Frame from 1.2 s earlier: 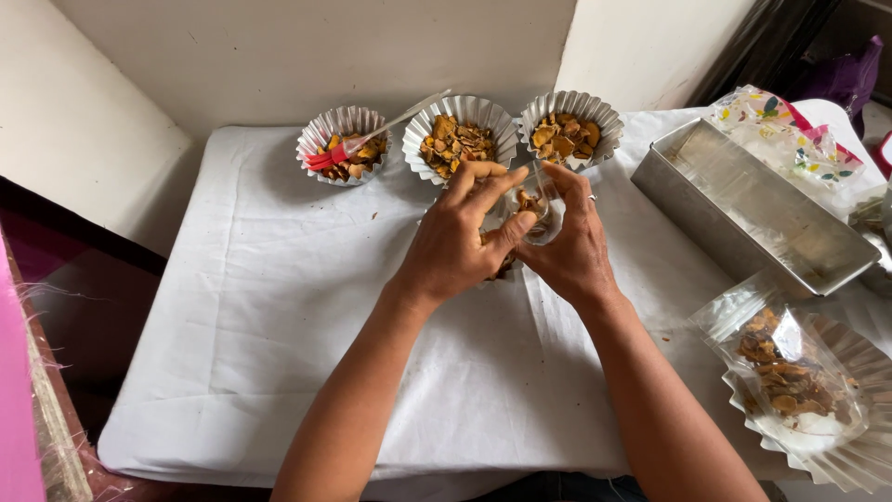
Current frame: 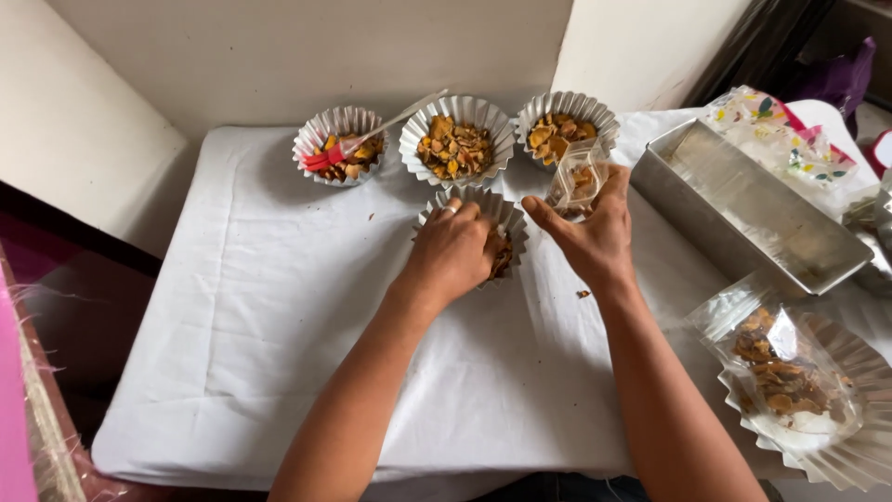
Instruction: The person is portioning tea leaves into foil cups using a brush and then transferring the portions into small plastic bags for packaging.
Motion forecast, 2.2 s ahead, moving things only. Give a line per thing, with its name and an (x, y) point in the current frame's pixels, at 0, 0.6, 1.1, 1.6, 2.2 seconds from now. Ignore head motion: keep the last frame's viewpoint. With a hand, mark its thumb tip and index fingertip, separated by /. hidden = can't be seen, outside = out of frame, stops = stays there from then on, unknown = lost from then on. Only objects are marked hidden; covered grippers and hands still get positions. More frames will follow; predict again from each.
small clear plastic bag of dried tea pieces: (578, 181) (573, 177) (538, 192) (531, 197) (518, 206)
left hand: (497, 241)/(487, 236) (493, 267)/(467, 249) (470, 252)/(473, 243) (483, 205)/(474, 218) (500, 195)/(492, 192)
right hand: (520, 203)/(585, 172) (519, 205)/(581, 175) (503, 227)/(558, 183) (516, 239)/(552, 181) (500, 250)/(534, 187)

